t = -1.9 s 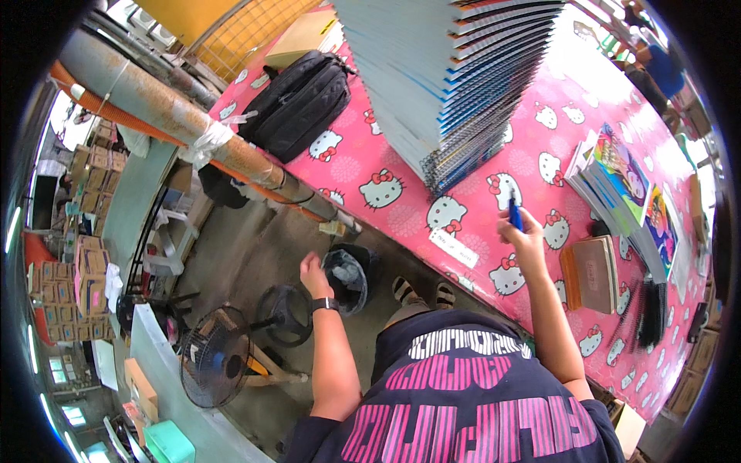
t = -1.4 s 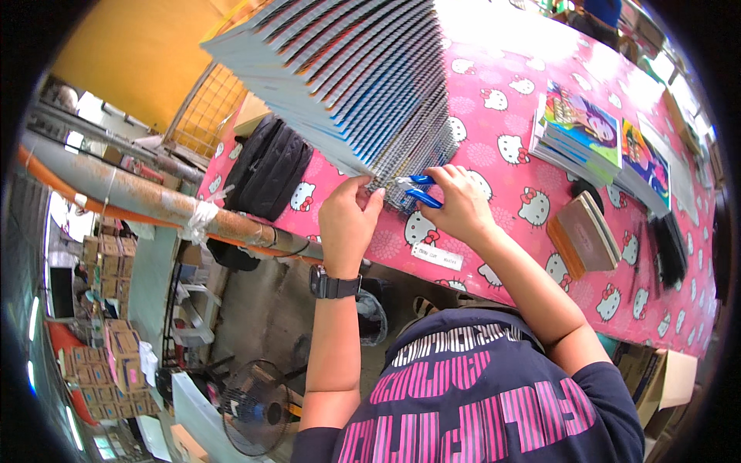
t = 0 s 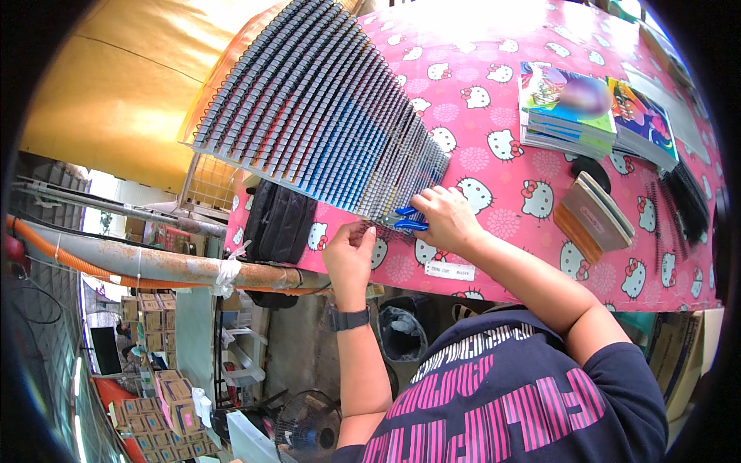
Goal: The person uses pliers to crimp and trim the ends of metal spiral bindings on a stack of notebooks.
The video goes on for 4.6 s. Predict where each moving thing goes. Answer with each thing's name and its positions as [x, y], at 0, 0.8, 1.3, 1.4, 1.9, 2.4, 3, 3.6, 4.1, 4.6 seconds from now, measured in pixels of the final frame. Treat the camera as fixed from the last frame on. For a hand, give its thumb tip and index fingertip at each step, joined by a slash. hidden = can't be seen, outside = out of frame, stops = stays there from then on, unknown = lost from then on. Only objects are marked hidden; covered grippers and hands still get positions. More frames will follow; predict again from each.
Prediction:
blue-handled pliers: [403, 220] [408, 223] [409, 224] [408, 224] [409, 227] [412, 227] [417, 227] [420, 228] stops
bunch of black wire clippings: hidden [368, 236] [373, 235] [372, 234] [373, 236] [374, 239] [372, 241] [375, 243] [381, 241] [386, 243]
left hand: [371, 229]/[364, 226] [379, 233]/[373, 230] [383, 233]/[376, 230] [383, 232]/[376, 229] [384, 232]/[377, 230] [389, 234]/[381, 230] [386, 234]/[379, 231] [385, 235]/[384, 237] [394, 236]/[390, 237] [396, 240]/[395, 238]
right hand: [417, 231]/[420, 206] [422, 239]/[423, 211] [422, 235]/[425, 210] [422, 238]/[424, 213] [426, 241]/[425, 217] [429, 242]/[428, 218] [431, 241]/[433, 221] [434, 237]/[435, 217] [439, 235]/[437, 215] [443, 240]/[440, 218]

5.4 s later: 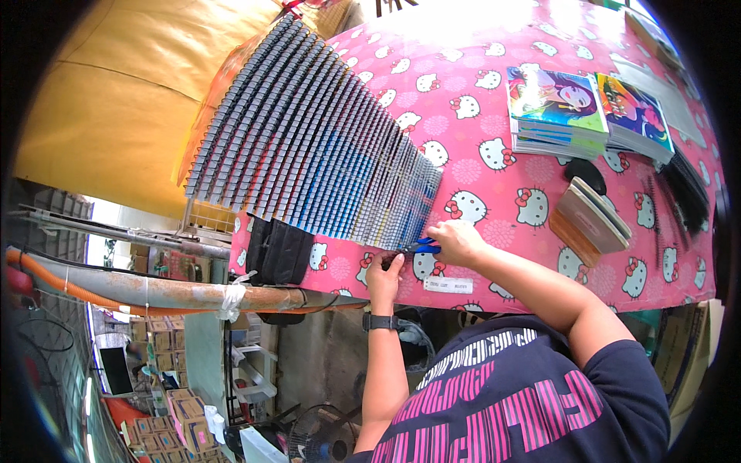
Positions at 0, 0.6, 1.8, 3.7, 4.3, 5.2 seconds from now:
blue-handled pliers: [421, 247] [424, 245] [427, 247] [432, 245] [429, 247] [442, 240]
bunch of black wire clippings: [388, 260] [388, 261] [390, 260] [400, 258] [402, 261] [411, 259]
left hand: [400, 254]/[396, 255] [399, 257]/[397, 259] [402, 255]/[398, 254] [408, 257]/[407, 259] [410, 256]/[408, 263] [421, 257]/[410, 254]
right hand: [439, 257]/[436, 241] [440, 256]/[438, 240] [444, 257]/[439, 237] [448, 252]/[444, 236] [447, 253]/[442, 237] [454, 248]/[455, 237]

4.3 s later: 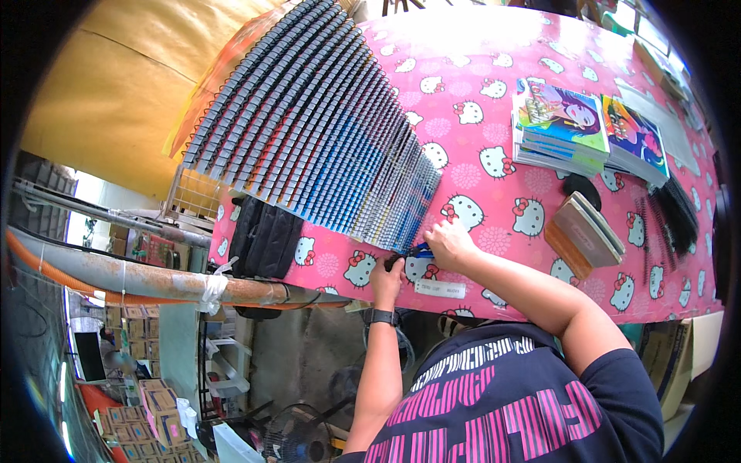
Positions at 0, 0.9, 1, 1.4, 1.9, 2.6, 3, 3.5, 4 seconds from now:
blue-handled pliers: [420, 250] [435, 244] [446, 240] [497, 200] [500, 199] [507, 214] [505, 212] [494, 241] [500, 245]
bunch of black wire clippings: [391, 262] [401, 261] [400, 268] [331, 346] hidden hidden hidden hidden hidden
left hand: [401, 258]/[398, 264] [411, 259]/[401, 255] [408, 265]/[400, 262] [340, 337]/[332, 340] [336, 329]/[329, 328] [404, 274]/[379, 250] [399, 273]/[376, 251] [392, 263]/[375, 251] [380, 259]/[370, 252]
right hand: [439, 257]/[435, 241] [447, 252]/[448, 242] [455, 253]/[455, 240] [498, 198]/[481, 199] [501, 195]/[484, 198] [509, 210]/[492, 206] [501, 210]/[488, 209] [492, 253]/[501, 227] [521, 274]/[526, 246]

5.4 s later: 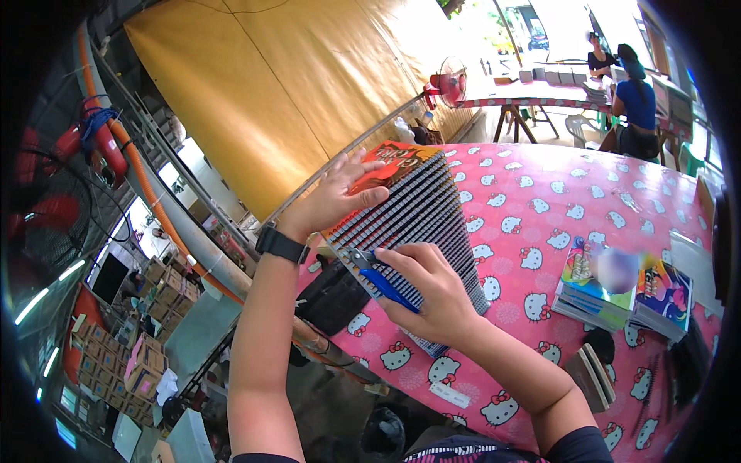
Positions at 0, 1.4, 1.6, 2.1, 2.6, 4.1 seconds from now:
blue-handled pliers: [376, 273] [377, 288] [378, 287] [381, 296] [382, 289] [394, 301]
left hand: [384, 198]/[379, 162] [386, 202]/[382, 171] [388, 203]/[382, 172] [388, 204]/[383, 173] [379, 224]/[378, 158] [341, 140]/[332, 141]
right hand: [391, 300]/[385, 252] [388, 310]/[386, 265] [389, 312]/[386, 266] [389, 303]/[377, 286] [389, 311]/[387, 269] [393, 330]/[399, 286]

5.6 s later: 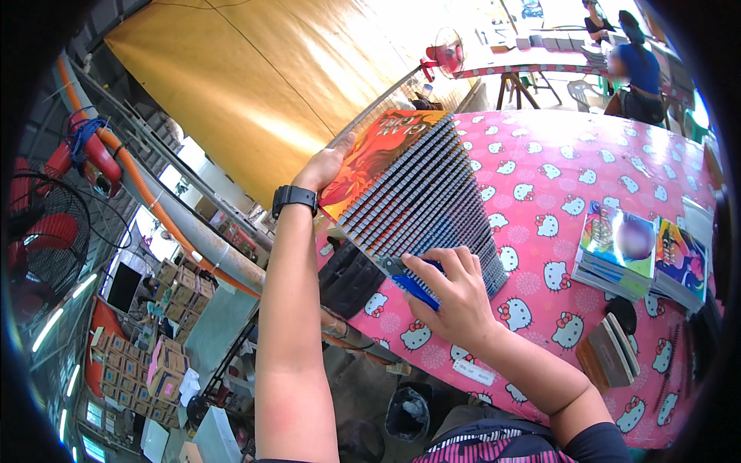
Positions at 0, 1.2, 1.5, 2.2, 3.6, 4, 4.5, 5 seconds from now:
blue-handled pliers: [408, 277] [414, 284] [414, 285] [421, 295] [429, 313] [424, 300] [426, 302] [431, 318]
right hand: [413, 296]/[409, 259] [415, 301]/[412, 272] [417, 301]/[413, 279] [426, 310]/[421, 276] [426, 313]/[413, 297] [428, 319]/[422, 295] [431, 318]/[420, 289] [426, 313]/[417, 307]

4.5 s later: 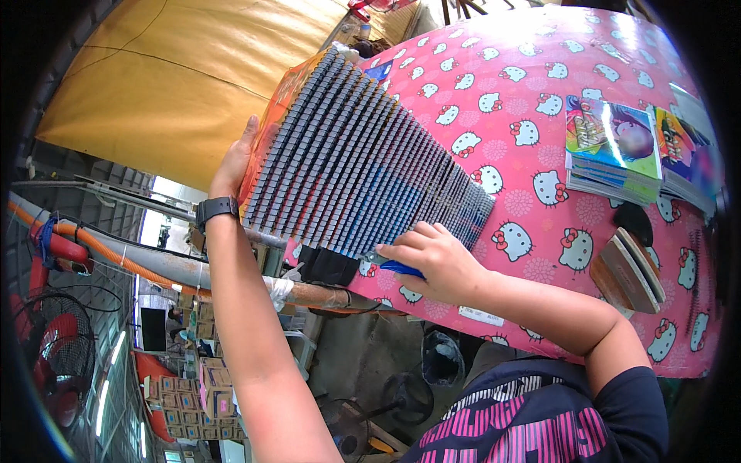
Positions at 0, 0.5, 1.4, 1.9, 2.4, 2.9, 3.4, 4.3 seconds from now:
blue-handled pliers: [394, 263] [404, 278] [401, 266] [421, 275] [427, 272] [436, 296] [417, 265] [418, 271]
right hand: [406, 278]/[382, 251] [395, 275]/[387, 270] [409, 272]/[395, 259] [414, 279]/[395, 264] [414, 275]/[404, 268] [428, 298]/[413, 279] [428, 277]/[408, 258] [418, 282]/[412, 269]

